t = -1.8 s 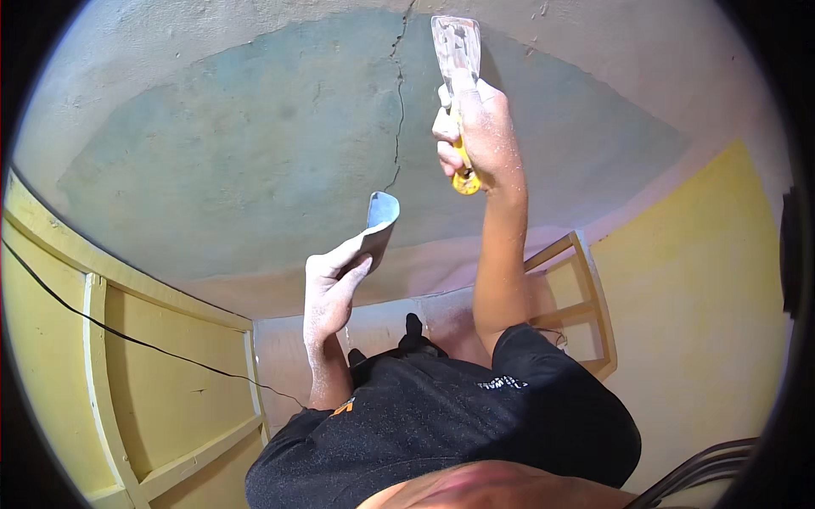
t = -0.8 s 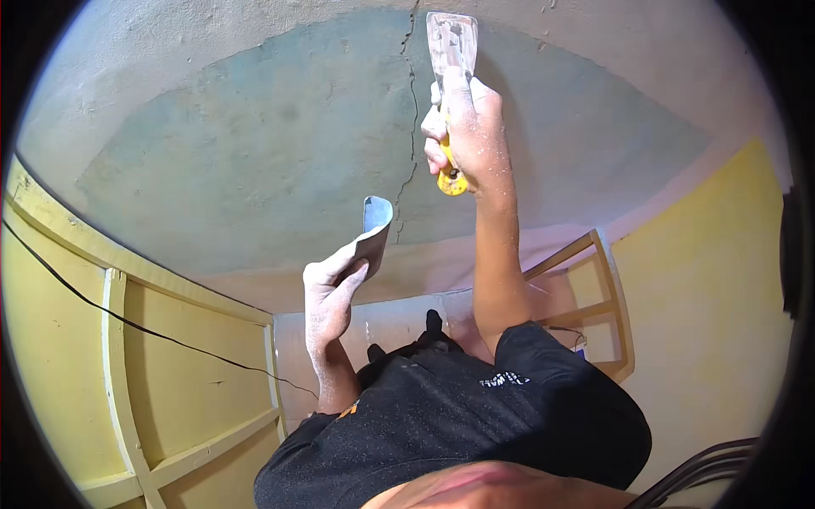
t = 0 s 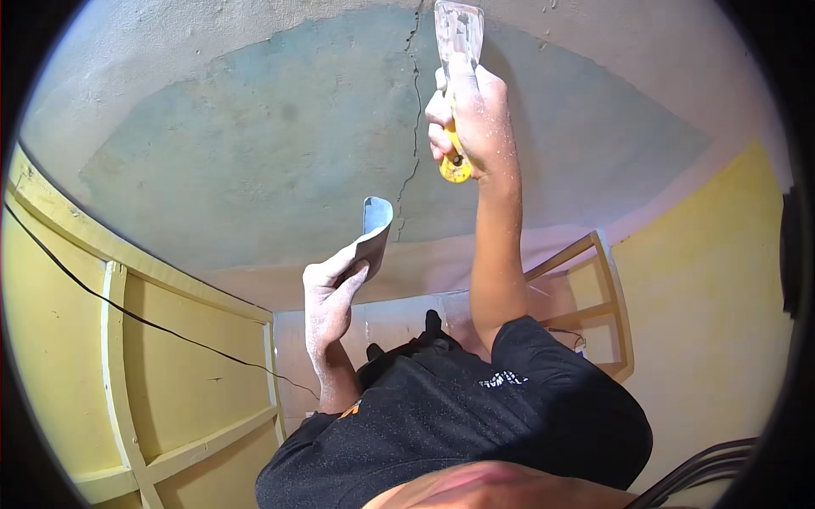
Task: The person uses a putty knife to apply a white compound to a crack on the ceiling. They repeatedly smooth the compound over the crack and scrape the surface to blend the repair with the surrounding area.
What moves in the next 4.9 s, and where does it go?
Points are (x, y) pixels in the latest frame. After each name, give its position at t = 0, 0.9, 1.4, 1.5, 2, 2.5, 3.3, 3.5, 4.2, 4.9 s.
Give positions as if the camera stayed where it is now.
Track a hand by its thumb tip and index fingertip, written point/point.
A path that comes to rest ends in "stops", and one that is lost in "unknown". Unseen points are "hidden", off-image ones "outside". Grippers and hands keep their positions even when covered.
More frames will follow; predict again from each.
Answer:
putty knife with yellow handle: (458, 61) (453, 65) (447, 65) (434, 53) (429, 57) (438, 50) (420, 55) (413, 47) (395, 43) (482, 50)
right hand: (459, 56)/(443, 91) (453, 56)/(437, 90) (446, 59)/(434, 95) (432, 43)/(421, 79) (428, 51)/(416, 88) (438, 45)/(423, 81) (419, 46)/(406, 83) (410, 39)/(398, 76) (392, 40)/(382, 76) (479, 42)/(462, 72)

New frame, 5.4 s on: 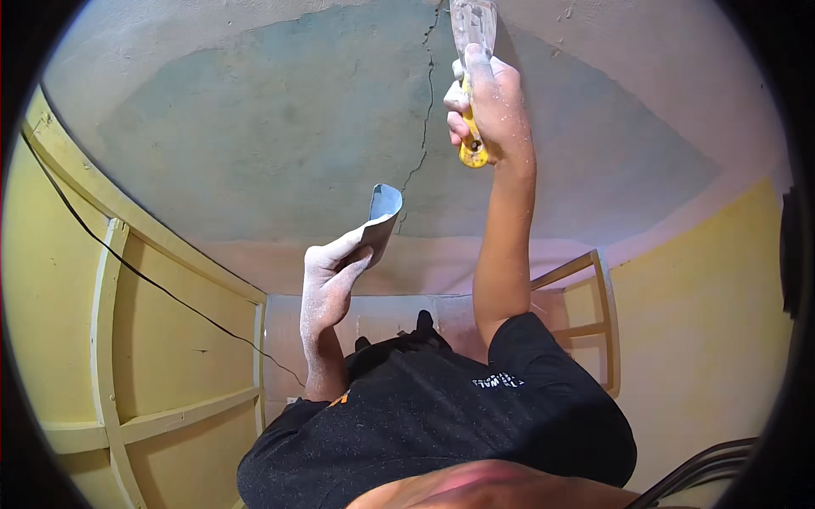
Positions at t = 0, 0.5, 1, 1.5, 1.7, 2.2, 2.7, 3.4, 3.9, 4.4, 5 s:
putty knife with yellow handle: (474, 53) (457, 53) (428, 47) (423, 46) (426, 39) (426, 41) (456, 46) (540, 113) (505, 222) (519, 240) (533, 240)
folded sheet of sandpaper: (382, 220) (384, 221) (390, 228) (387, 227) (385, 231) (387, 241) (370, 249) (360, 218) outside (416, 106) (280, 29)
left hand: (367, 260)/(373, 226) (368, 260)/(375, 228) (375, 261)/(383, 231) (372, 263)/(380, 232) (370, 268)/(376, 234) (369, 274)/(374, 238) (357, 282)/(360, 244) (351, 261)/(355, 222) outside (423, 139)/(442, 106) (310, 61)/(315, 9)
right hand: (471, 46)/(459, 79) (455, 45)/(443, 79) (425, 42)/(418, 77) (420, 37)/(408, 72) (423, 32)/(406, 69) (422, 31)/(405, 66) (454, 36)/(437, 69) (542, 102)/(517, 122) (494, 217)/(496, 239) (512, 242)/(513, 259) (529, 239)/(527, 256)

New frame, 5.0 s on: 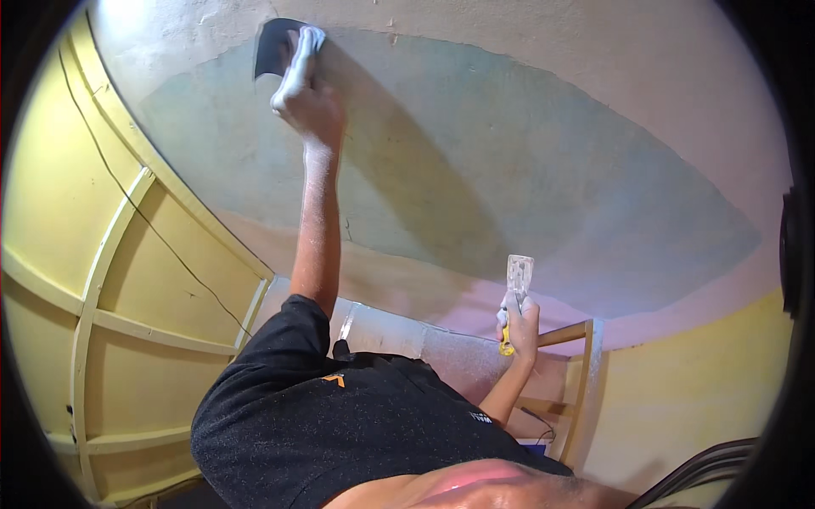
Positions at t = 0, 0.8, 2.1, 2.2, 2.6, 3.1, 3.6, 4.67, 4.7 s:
putty knife with yellow handle: (516, 294) (537, 286) (458, 121) (454, 117) (454, 103) (452, 99) (452, 101) (447, 108) (445, 102)
folded sheet of sandpaper: (283, 46) (308, 145) (352, 249) (350, 248) (355, 244) (364, 244) (365, 252) (359, 261) (359, 261)
left hand: (307, 76)/(312, 31) (338, 189)/(326, 140) (351, 265)/(346, 239) (348, 265)/(343, 238) (352, 260)/(350, 233) (359, 262)/(357, 233) (360, 272)/(355, 243) (353, 278)/(348, 248) (353, 278)/(348, 249)
right hand: (511, 291)/(506, 309) (531, 286)/(528, 301) (458, 124)/(432, 112) (452, 119)/(427, 111) (449, 105)/(421, 105) (447, 96)/(420, 104) (450, 95)/(423, 111) (439, 91)/(418, 108) (436, 92)/(416, 112)

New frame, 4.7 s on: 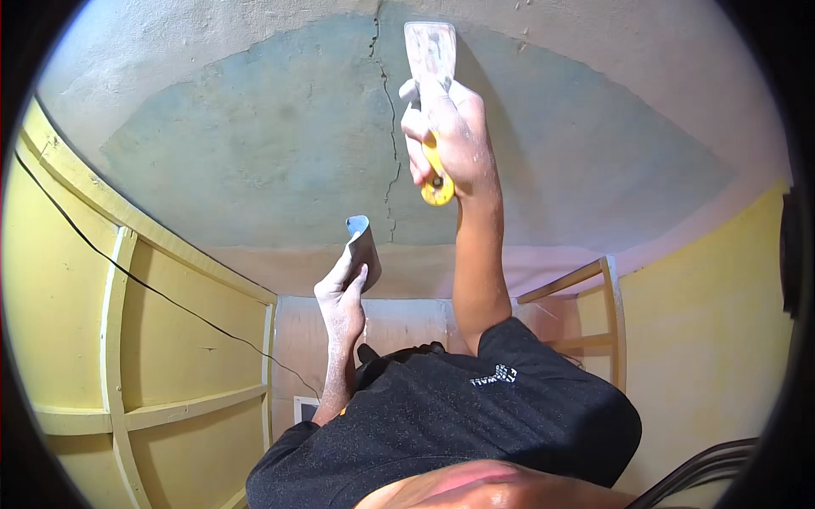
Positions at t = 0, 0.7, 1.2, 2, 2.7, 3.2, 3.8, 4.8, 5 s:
putty knife with yellow handle: (433, 87) (425, 82) (418, 82) (425, 76) (447, 74) (447, 75) (442, 79) (441, 70) (439, 67)
left hand: (363, 270)/(350, 243) (360, 270)/(347, 240) (358, 267)/(346, 240) (365, 266)/(354, 236) (363, 265)/(349, 235) (362, 262)/(349, 231) (359, 259)/(350, 233) (357, 255)/(346, 228) (360, 258)/(345, 227)
right hand: (425, 79)/(405, 99) (419, 76)/(400, 97) (412, 77)/(395, 104) (424, 72)/(402, 101) (446, 68)/(422, 93) (443, 66)/(425, 89) (435, 73)/(418, 94) (432, 61)/(417, 84) (431, 58)/(416, 81)

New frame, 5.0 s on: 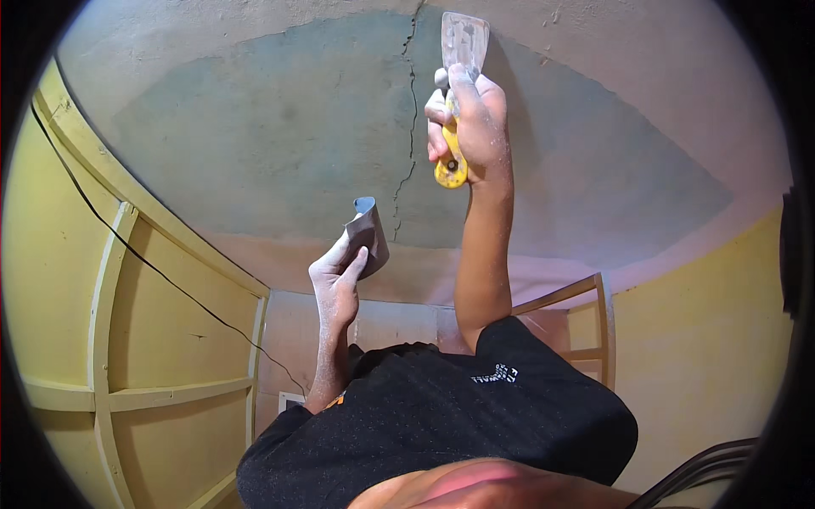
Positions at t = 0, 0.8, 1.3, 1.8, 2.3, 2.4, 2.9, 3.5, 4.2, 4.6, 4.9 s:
putty knife with yellow handle: (461, 74) (488, 83) (470, 79) (456, 85) (458, 86) (456, 74) (459, 74) (466, 68) (456, 66) (456, 212) (452, 248)
folded sheet of sandpaper: (367, 237) (363, 244) (373, 242) (373, 242) (370, 242) (369, 240) (366, 244) (360, 247) (378, 240) (362, 151) outside
left hand: (365, 253)/(353, 221) (361, 259)/(350, 230) (369, 260)/(360, 228) (367, 255)/(356, 223) (365, 255)/(351, 221) (364, 254)/(351, 221) (362, 258)/(349, 225) (358, 261)/(346, 232) (376, 257)/(367, 226) (356, 201)/(363, 158) (371, 44)/(409, 3)
right hand: (455, 64)/(438, 85) (483, 74)/(467, 91) (463, 68)/(449, 95) (449, 74)/(436, 101) (453, 81)/(438, 106) (451, 68)/(436, 94) (452, 65)/(439, 93) (464, 61)/(449, 85) (450, 50)/(436, 73) (445, 205)/(440, 218) (446, 242)/(434, 252)

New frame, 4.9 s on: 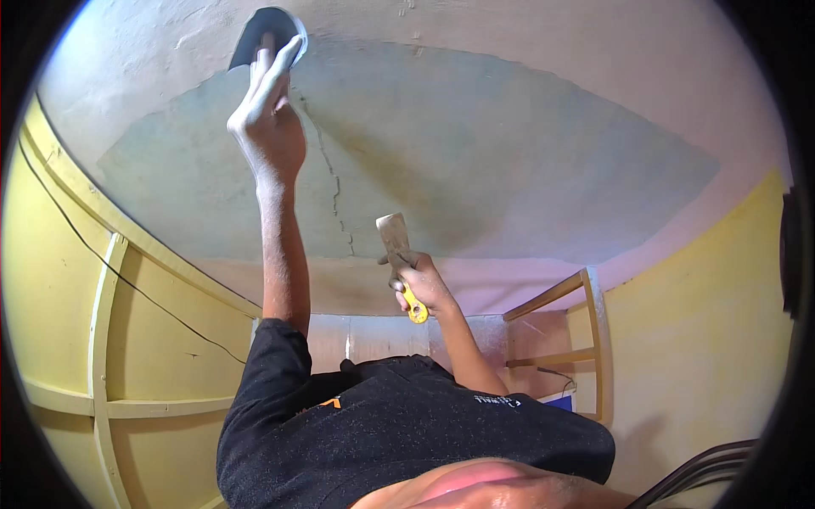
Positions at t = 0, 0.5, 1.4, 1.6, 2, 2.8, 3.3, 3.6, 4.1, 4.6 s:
putty knife with yellow handle: (400, 260) (485, 243) (524, 151) (516, 140) (501, 119) (489, 107) (489, 110) (491, 113) (492, 99) (472, 91)
folded sheet of sandpaper: (269, 38) (393, 139) (446, 248) (420, 249) (382, 239) (397, 231) (388, 229) stops
left hand: (275, 82)/(292, 39) (394, 176)/(408, 146) (443, 277)/(442, 250) (421, 276)/(414, 252) (383, 262)/(376, 240) (394, 253)/(388, 231) (386, 253)/(378, 229) stops
right hand: (391, 255)/(383, 265) (479, 239)/(470, 241) (541, 143)/(510, 159) (536, 130)/(503, 148) (522, 109)/(495, 135) (500, 98)/(483, 123) (498, 101)/(485, 122) (501, 102)/(489, 125) (500, 93)/(491, 109) (480, 81)/(468, 103)

